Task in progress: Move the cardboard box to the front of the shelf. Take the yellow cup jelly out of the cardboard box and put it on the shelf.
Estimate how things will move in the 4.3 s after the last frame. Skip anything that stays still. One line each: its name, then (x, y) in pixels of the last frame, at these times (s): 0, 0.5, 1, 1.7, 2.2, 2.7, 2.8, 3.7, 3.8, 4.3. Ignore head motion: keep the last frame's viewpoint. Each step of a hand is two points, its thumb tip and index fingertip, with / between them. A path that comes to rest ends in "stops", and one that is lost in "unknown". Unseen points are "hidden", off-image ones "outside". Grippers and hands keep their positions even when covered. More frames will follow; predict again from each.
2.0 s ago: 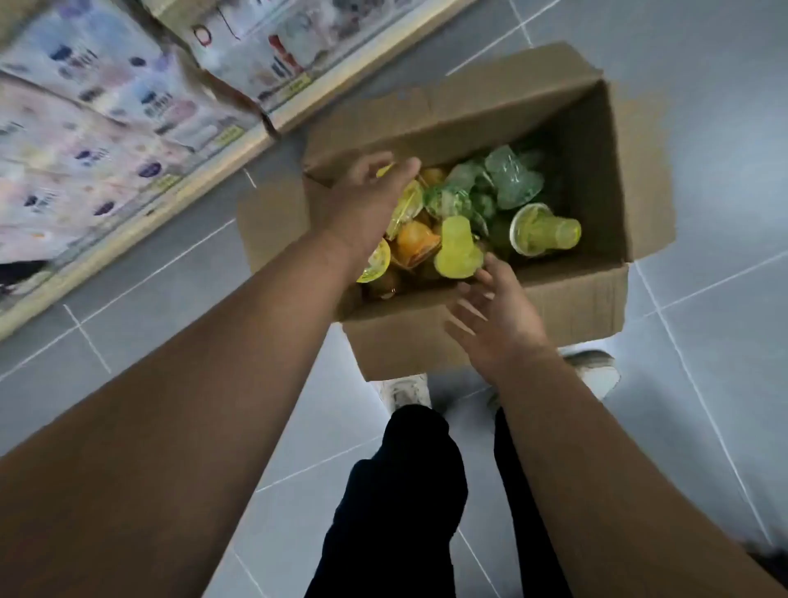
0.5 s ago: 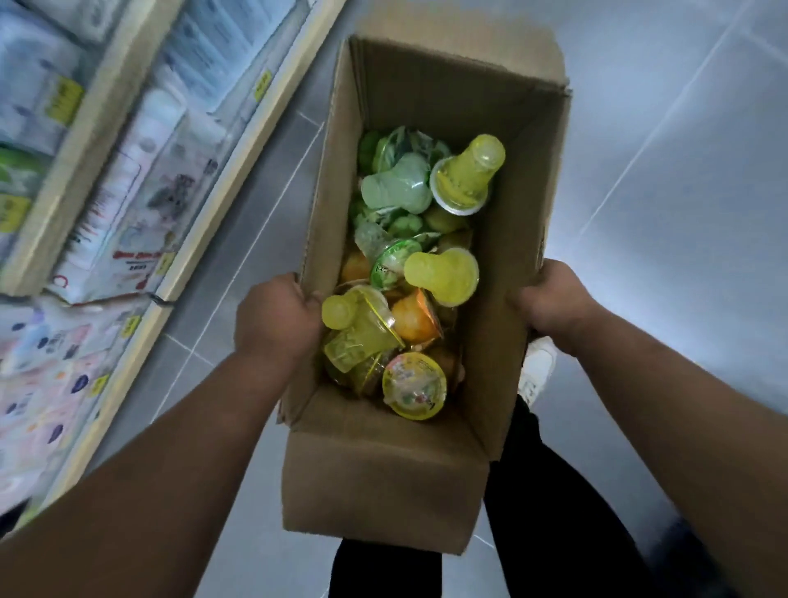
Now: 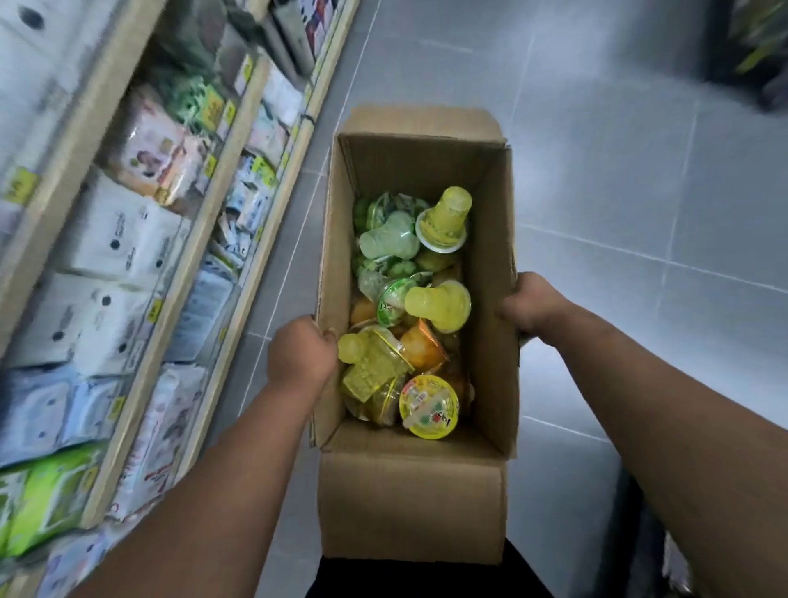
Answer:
open cardboard box: (419, 308) (536, 115) outside outside outside outside outside (616, 11) stops
yellow cup jelly: (440, 305) (440, 305) (440, 305) (440, 305) (440, 305) (440, 305) (440, 305) (440, 305) (440, 305) outside
yellow cup jelly: (376, 366) (376, 366) (376, 366) (376, 366) (376, 366) (376, 366) (376, 366) (376, 366) (376, 366) outside
left hand: (331, 331)/(321, 339) (472, 15)/(455, 33) outside outside outside outside outside outside outside outside
right hand: (505, 312)/(497, 310) (702, 14)/(682, 22) outside outside outside outside outside outside outside outside

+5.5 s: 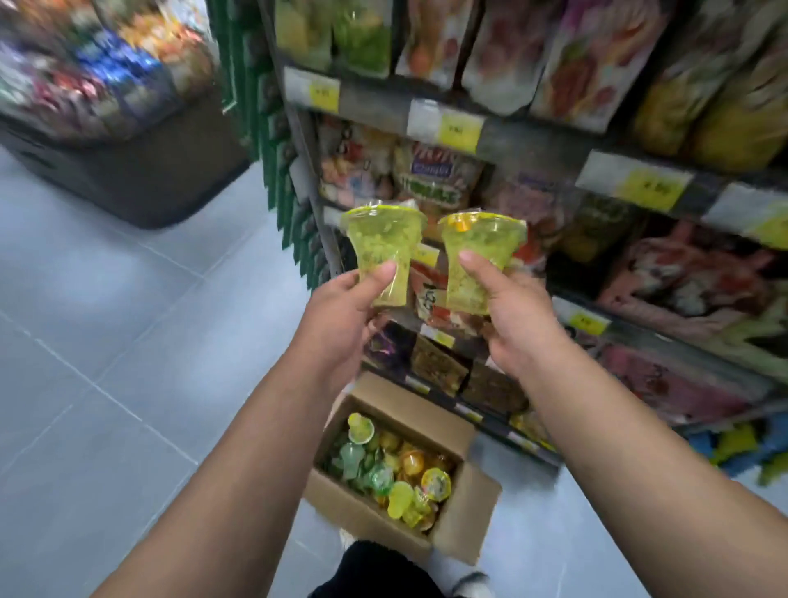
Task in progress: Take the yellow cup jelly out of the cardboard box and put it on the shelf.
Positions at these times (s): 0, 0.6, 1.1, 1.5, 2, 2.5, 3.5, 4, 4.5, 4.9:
yellow cup jelly: (384, 249) outside hidden hidden hidden hidden hidden hidden hidden hidden
yellow cup jelly: (478, 256) outside hidden hidden hidden hidden hidden hidden hidden hidden
yellow cup jelly: (421, 512) (421, 512) (421, 512) (421, 512) (421, 512) (421, 512) (421, 512) (421, 512) (421, 512) (424, 488)

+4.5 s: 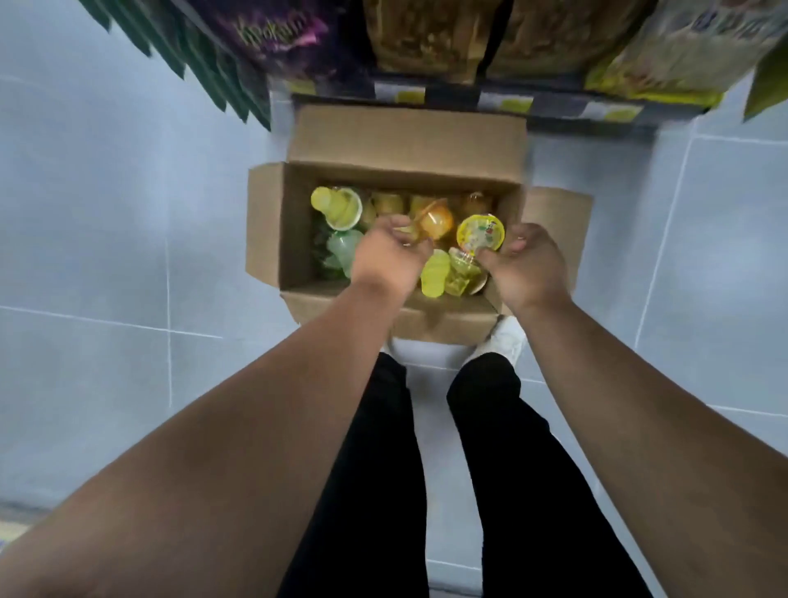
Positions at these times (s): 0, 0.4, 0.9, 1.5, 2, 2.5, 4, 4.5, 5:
yellow cup jelly: (435, 273) (437, 274) (436, 269) (415, 251) hidden hidden hidden hidden hidden
yellow cup jelly: (464, 273) (463, 271) (464, 266) (465, 258) outside hidden hidden hidden hidden
left hand: (435, 240)/(411, 229) (448, 280)/(430, 275) (442, 273)/(432, 275) (426, 259)/(414, 265) outside unknown
right hand: (471, 248)/(490, 246) (448, 278)/(459, 269) (452, 265)/(463, 269) (443, 252)/(457, 267) outside unknown

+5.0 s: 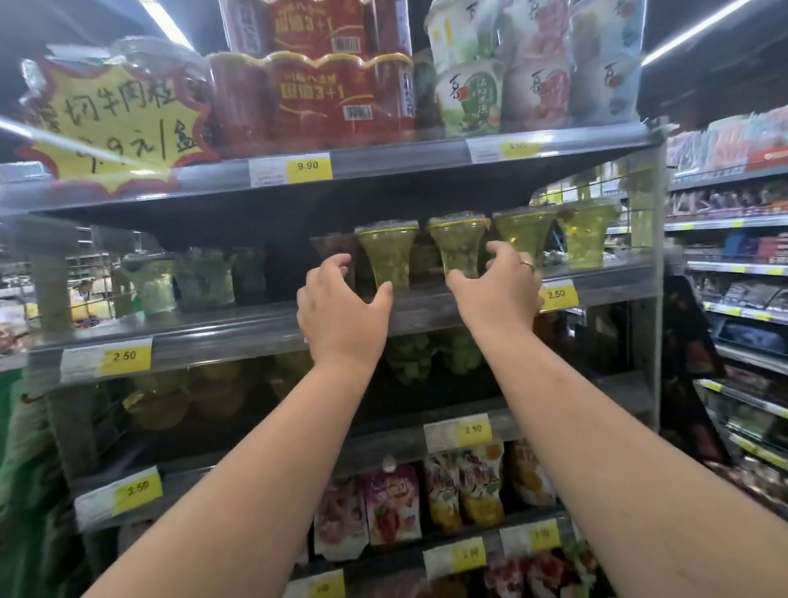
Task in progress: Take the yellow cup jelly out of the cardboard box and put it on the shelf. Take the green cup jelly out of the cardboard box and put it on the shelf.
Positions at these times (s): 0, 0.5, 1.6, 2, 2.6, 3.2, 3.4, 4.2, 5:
left hand: (388, 279)/(345, 256) (356, 497)/(337, 478) outside outside outside outside outside outside outside/(86, 556)
right hand: (451, 267)/(486, 246) (389, 481)/(420, 457) outside outside outside outside outside outside (149, 596)/(183, 574)

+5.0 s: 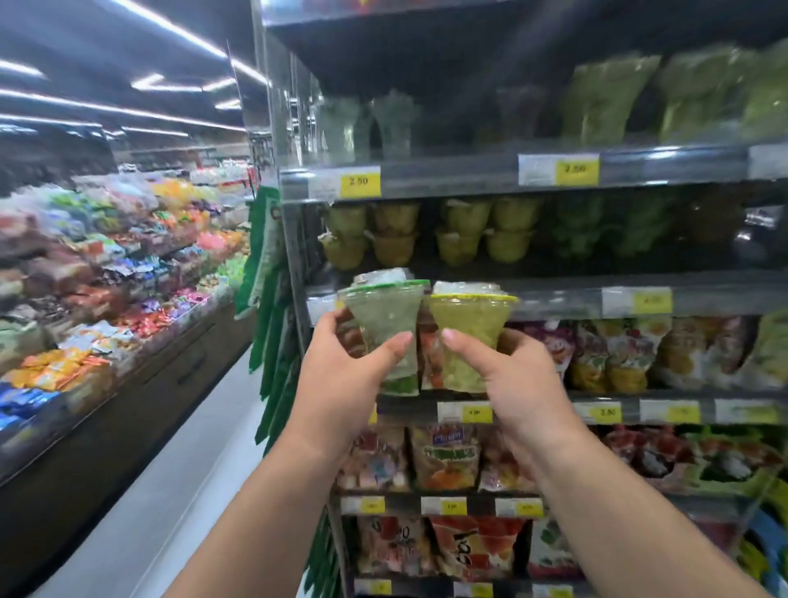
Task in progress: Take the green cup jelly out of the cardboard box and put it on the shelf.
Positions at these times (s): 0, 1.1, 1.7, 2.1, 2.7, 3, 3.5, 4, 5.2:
yellow cup jelly: (469, 335) (431, 96) (441, 105) (452, 108) stops
green cup jelly: (387, 330) (328, 95) (328, 115) stops
left hand: (412, 340)/(371, 312) (341, 102)/(297, 82) (340, 124)/(312, 138) (349, 123)/(320, 147) (394, 180)/(370, 155) (444, 400)/(424, 379) outside outside outside
right hand: (444, 336)/(450, 333) (401, 92)/(444, 100) (413, 108)/(459, 120) (426, 129)/(467, 131) (425, 181)/(472, 144) (461, 401)/(490, 373) outside outside outside

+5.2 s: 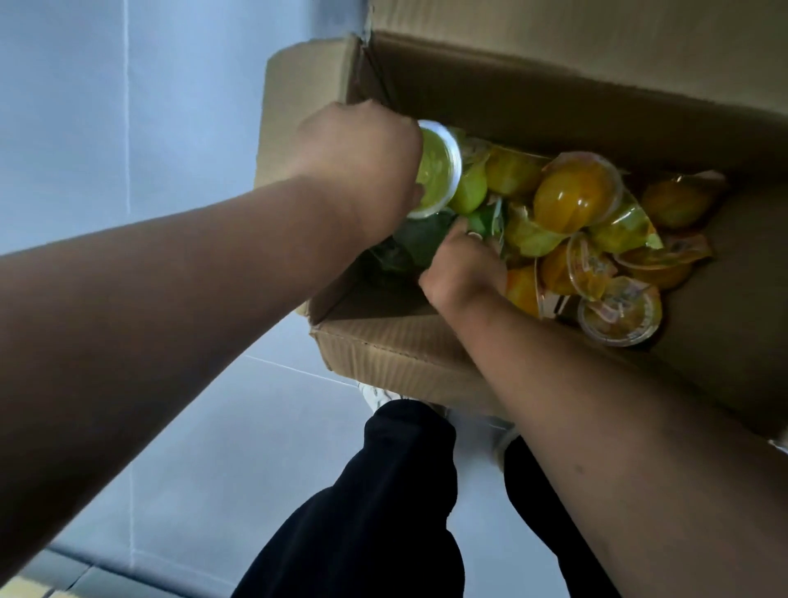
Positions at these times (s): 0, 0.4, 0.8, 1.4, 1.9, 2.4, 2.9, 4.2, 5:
yellow cup jelly: (425, 169) (392, 175) hidden hidden hidden hidden hidden hidden hidden
green cup jelly: (425, 238) (458, 262) hidden hidden hidden hidden hidden hidden hidden
left hand: (418, 171)/(397, 134) (397, 184)/(351, 187) (283, 23)/(275, 137) unknown
right hand: (423, 267)/(460, 222) (442, 272)/(478, 251) (613, 270)/(614, 271) unknown

